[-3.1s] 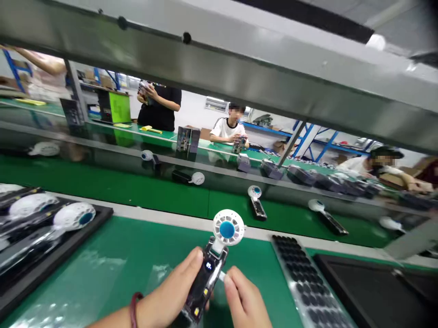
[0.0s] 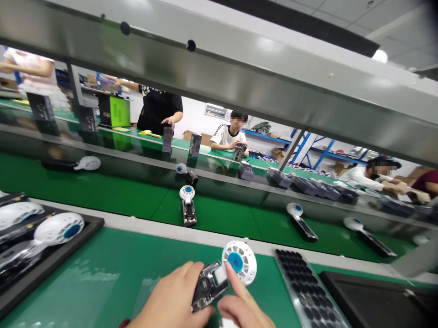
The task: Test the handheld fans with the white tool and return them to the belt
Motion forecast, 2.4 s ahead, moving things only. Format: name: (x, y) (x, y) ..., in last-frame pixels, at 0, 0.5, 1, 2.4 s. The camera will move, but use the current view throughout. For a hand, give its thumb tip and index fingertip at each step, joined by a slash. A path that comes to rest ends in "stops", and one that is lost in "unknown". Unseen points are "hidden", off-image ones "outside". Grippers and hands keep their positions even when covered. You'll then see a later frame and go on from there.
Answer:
handheld fan with white head and black handle: (222, 275) (216, 281) (216, 291) (215, 290)
white test cable plug: hidden (244, 306) (231, 307) (234, 303)
left hand: (206, 308)/(207, 282) outside/(213, 289) outside/(214, 276) (218, 317)/(216, 273)

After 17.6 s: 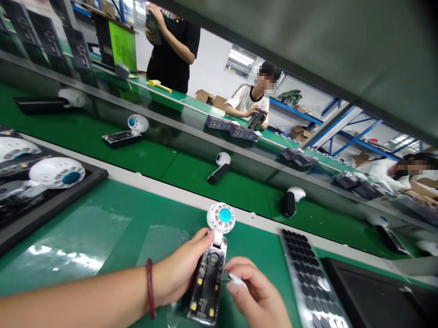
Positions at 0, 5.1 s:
handheld fan with white head and black handle: (212, 262) (260, 170)
left hand: (216, 231)/(220, 242) (330, 197)/(321, 205)

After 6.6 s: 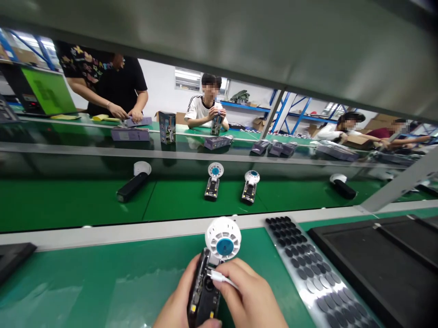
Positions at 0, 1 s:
white test cable plug: (221, 277) (213, 283)
left hand: (216, 320)/(201, 256) (206, 319)/(201, 258)

